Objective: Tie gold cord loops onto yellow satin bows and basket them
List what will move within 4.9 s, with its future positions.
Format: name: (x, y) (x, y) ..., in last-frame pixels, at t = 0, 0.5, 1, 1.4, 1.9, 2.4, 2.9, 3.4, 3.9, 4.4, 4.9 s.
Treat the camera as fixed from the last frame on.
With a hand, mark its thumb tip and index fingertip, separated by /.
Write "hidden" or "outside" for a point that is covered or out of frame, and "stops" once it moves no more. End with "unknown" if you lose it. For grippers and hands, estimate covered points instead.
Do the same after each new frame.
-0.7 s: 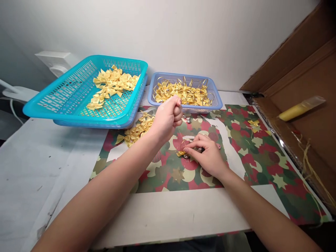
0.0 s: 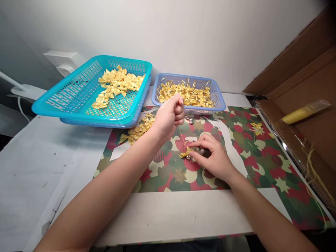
needle with thin pale thread: (181, 127) (186, 128) (189, 140) (190, 141) (190, 141) (188, 136) (185, 133) (183, 133) (185, 136) hidden hidden
left hand: (181, 94)/(181, 104) (188, 123)/(184, 129) (187, 145)/(196, 146) (187, 143)/(192, 143) (186, 141)/(189, 145) (183, 134)/(189, 136) (180, 127)/(186, 130) (179, 126)/(184, 127) (179, 131)/(187, 131) (192, 144)/(185, 147) (191, 144)/(183, 147)

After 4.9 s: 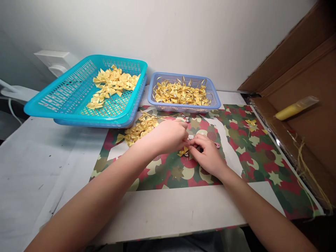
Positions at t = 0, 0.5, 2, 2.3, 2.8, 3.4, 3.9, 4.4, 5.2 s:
left hand: (187, 142)/(179, 145) (184, 141)/(179, 145) (182, 137)/(180, 140) (183, 137)/(179, 141) (185, 138)/(180, 142) (184, 138)/(178, 142) (179, 137)/(175, 142) (199, 133)/(188, 144) (194, 125)/(185, 137)
right hand: (191, 146)/(185, 149) (188, 144)/(185, 148) (185, 146)/(184, 151) (190, 144)/(186, 146) (186, 146)/(185, 150) (188, 147)/(186, 150) (189, 150)/(189, 154) (188, 149)/(188, 153) (197, 144)/(196, 141)

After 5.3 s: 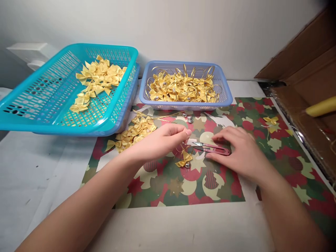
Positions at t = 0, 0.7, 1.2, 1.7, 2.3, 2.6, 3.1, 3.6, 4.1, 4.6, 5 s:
pink thread snips: (208, 148) (214, 158) (205, 157) (204, 157) (215, 148) (213, 139) (218, 157) (202, 160) stops
needle with thin pale thread: (184, 140) (182, 139) (182, 141) (182, 141) (180, 136) (177, 130) (168, 126) stops
left hand: (195, 132)/(183, 146) (187, 129)/(179, 140) (190, 129)/(178, 141) (192, 130)/(179, 142) (183, 115)/(176, 128) (176, 122)/(173, 125) (172, 165)/(167, 165) (185, 170)/(169, 169) (185, 167)/(168, 169) stops
right hand: (205, 153)/(211, 146) (215, 158)/(217, 160) (205, 159)/(211, 161) (204, 158)/(209, 161) (216, 148)/(219, 151) (214, 141)/(218, 142) (219, 158)/(219, 159) (204, 163)/(206, 164) (208, 161)/(211, 163) stops

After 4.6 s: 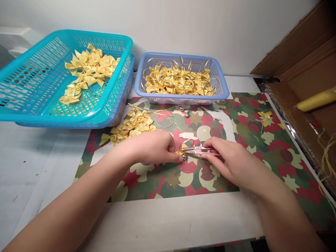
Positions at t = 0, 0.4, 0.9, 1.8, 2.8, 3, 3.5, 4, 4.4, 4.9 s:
right hand: (205, 152)/(206, 155) (205, 152)/(207, 156) (203, 152)/(207, 157) (204, 152)/(206, 155) (206, 155)/(201, 153) (207, 155)/(200, 153) stops

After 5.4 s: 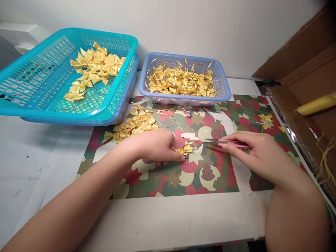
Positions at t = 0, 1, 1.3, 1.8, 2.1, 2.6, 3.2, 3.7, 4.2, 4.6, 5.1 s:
yellow satin bow with bell and gold loop: (185, 150) (196, 140) (204, 142) (206, 143) (201, 148) (201, 156) (199, 158) (197, 160) (198, 158) (204, 148) (205, 143)
pink thread snips: (223, 143) (219, 133) stops
left hand: (185, 159)/(166, 161) (193, 140)/(189, 146) (202, 138)/(196, 145) (208, 148)/(202, 145) (202, 149)/(200, 147) (202, 158)/(201, 151) (201, 164)/(199, 153) (198, 166)/(195, 153) (198, 160)/(192, 149) (202, 151)/(194, 151) (197, 142)/(193, 146)
right hand: (222, 145)/(219, 144) (204, 155)/(206, 159) (216, 149)/(216, 151) (209, 145)/(211, 148) (205, 149)/(206, 152) (205, 156)/(212, 164) (204, 159)/(213, 167) (202, 160)/(214, 167) (203, 155)/(216, 167) (208, 147)/(209, 162) (209, 145)/(211, 160)

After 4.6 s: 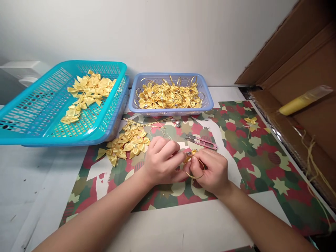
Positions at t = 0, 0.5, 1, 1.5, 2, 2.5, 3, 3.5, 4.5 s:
yellow satin bow with bell and gold loop: (191, 157) (192, 152) (191, 151) (190, 150) (190, 150) (189, 151) (189, 154) (190, 159) (187, 150)
pink thread snips: (202, 142) (202, 142) (202, 142) (202, 142) (202, 142) (202, 142) (202, 142) (202, 142) (213, 137)
left hand: (188, 160)/(181, 161) (185, 152)/(181, 156) (187, 153)/(181, 157) (187, 153)/(184, 154) (186, 152)/(184, 154) (185, 153)/(181, 158) (180, 149)/(184, 146) (194, 164)/(184, 153) (190, 155)/(193, 138)
right hand: (194, 156)/(196, 170) (195, 154)/(199, 168) (195, 153)/(200, 168) (193, 153)/(198, 168) (191, 152)/(194, 166) (190, 153)/(199, 166) (193, 155)/(203, 166) (192, 155)/(197, 165) (211, 140)/(210, 139)

